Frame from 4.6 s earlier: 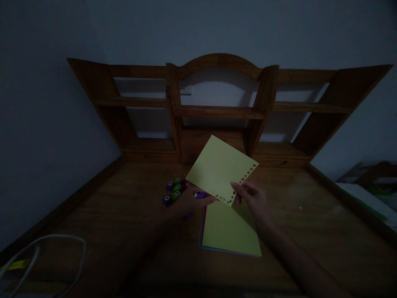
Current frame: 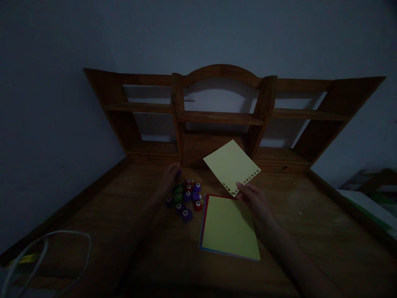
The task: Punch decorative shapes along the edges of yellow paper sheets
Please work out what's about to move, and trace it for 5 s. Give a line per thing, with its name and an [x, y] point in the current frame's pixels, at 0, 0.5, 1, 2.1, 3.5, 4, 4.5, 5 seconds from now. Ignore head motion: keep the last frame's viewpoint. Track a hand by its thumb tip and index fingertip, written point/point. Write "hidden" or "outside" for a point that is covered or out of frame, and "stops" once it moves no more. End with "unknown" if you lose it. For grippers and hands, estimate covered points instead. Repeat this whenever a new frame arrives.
yellow paper sheet with punched edges: [232, 167] [229, 169] [228, 170] [228, 169] [242, 167] [233, 172] [240, 170] [247, 169]
left hand: [181, 168]/[181, 166] [185, 174]/[181, 171] [184, 175]/[184, 176] [199, 214]/[205, 197] [209, 188]/[212, 185] [214, 198]/[210, 199] [187, 173]/[184, 175] [195, 198]/[193, 191]
right hand: [239, 184]/[239, 192] [238, 185]/[239, 193] [238, 186]/[238, 192] [239, 185]/[239, 192] [249, 184]/[246, 184] [243, 187]/[241, 190] unknown

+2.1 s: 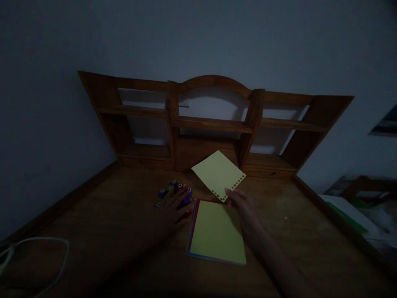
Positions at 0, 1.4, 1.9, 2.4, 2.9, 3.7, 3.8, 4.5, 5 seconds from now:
yellow paper sheet with punched edges: [219, 175] [232, 172] [224, 177] [231, 176] [237, 174] [238, 173] [238, 174] [230, 176] [224, 177]
red craft punch: [187, 214] [187, 214] [187, 214] [187, 214] [187, 214] [187, 214] [187, 214] [195, 185] [197, 186]
left hand: [189, 219]/[196, 201] [200, 193]/[203, 190] [204, 203]/[201, 204] [178, 178]/[176, 180] [186, 202]/[184, 196] [186, 213]/[191, 206] [187, 214]/[191, 207] [193, 184]/[199, 180] [196, 188]/[199, 184]
right hand: [228, 190]/[229, 197] [238, 189]/[236, 189] [233, 193]/[231, 195] unknown

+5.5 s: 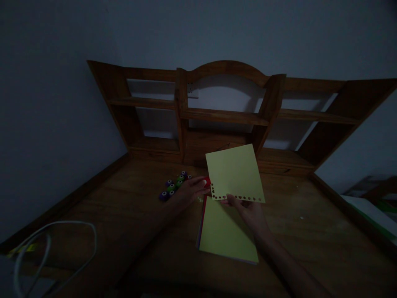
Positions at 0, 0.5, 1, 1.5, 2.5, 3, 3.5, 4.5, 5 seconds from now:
yellow paper sheet with punched edges: [234, 174] [233, 177] [226, 181] [225, 181] [226, 182] [227, 183] [232, 182] [230, 182] [229, 181]
red craft punch: [207, 182] [208, 186] [208, 187] [208, 188] [207, 189] [207, 189] [208, 189] stops
left hand: [206, 183]/[209, 180] [210, 187]/[214, 183] [211, 189]/[213, 188] unknown
right hand: [228, 194]/[226, 198] [233, 192]/[226, 205] [229, 192]/[223, 209] [228, 193]/[223, 209] [227, 194]/[222, 211] [226, 195]/[222, 211] [230, 193]/[224, 209] [230, 191]/[226, 209] [231, 191]/[227, 208]

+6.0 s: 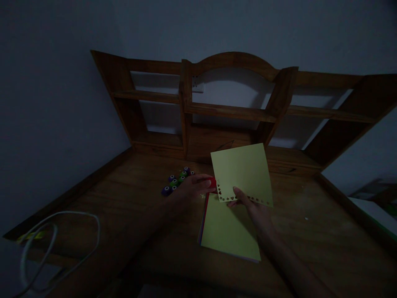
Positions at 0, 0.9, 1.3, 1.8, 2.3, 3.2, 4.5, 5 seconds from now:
red craft punch: [212, 182] [212, 181] [211, 181] [210, 182] [210, 181] [198, 179] [209, 181] [210, 182]
left hand: [211, 183]/[215, 180] [211, 181]/[214, 178] [212, 183]/[214, 179] [213, 186]/[215, 180] [215, 186]/[214, 181] [206, 185]/[202, 179] [210, 181]/[210, 178] [212, 183]/[213, 179]

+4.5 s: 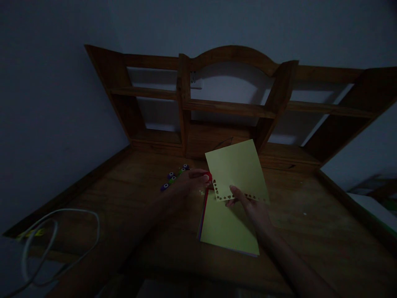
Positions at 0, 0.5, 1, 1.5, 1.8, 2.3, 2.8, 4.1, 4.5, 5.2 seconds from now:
left hand: [209, 177]/[209, 175] [211, 180]/[212, 176] [211, 180]/[213, 178] [212, 182]/[214, 180] stops
right hand: [236, 188]/[231, 204] [236, 187]/[231, 203] [231, 190]/[228, 207] [231, 190]/[228, 208] [230, 190]/[228, 209] [229, 191]/[227, 209] [228, 191]/[227, 210] [226, 193]/[227, 206] [226, 192]/[226, 203] [234, 189]/[231, 198]

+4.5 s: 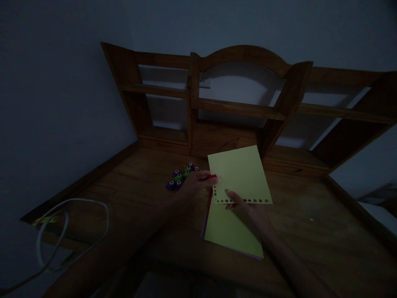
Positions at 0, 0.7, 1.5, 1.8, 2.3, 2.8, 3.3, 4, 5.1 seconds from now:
yellow paper sheet with punched edges: [239, 175] [243, 175] [241, 176] [241, 175] [242, 175] [247, 174] [248, 174] [251, 173] [253, 173]
red craft punch: [213, 179] [217, 179] [217, 180] [216, 181] [217, 180] [216, 181] [216, 176] [215, 177] [200, 188]
left hand: [218, 181]/[220, 178] [220, 180]/[222, 178] [219, 181]/[219, 180] [218, 183]/[217, 179] [219, 182]/[219, 180] [215, 175]/[216, 174] [216, 175]/[217, 174] [218, 180]/[220, 178] [196, 169]/[197, 165]
right hand: [232, 192]/[232, 204] [240, 190]/[237, 199] [240, 188]/[236, 200] [240, 187]/[235, 200] [241, 188]/[235, 201] [243, 186]/[238, 199] [244, 186]/[240, 190] [247, 186]/[241, 192] [248, 186]/[244, 194]

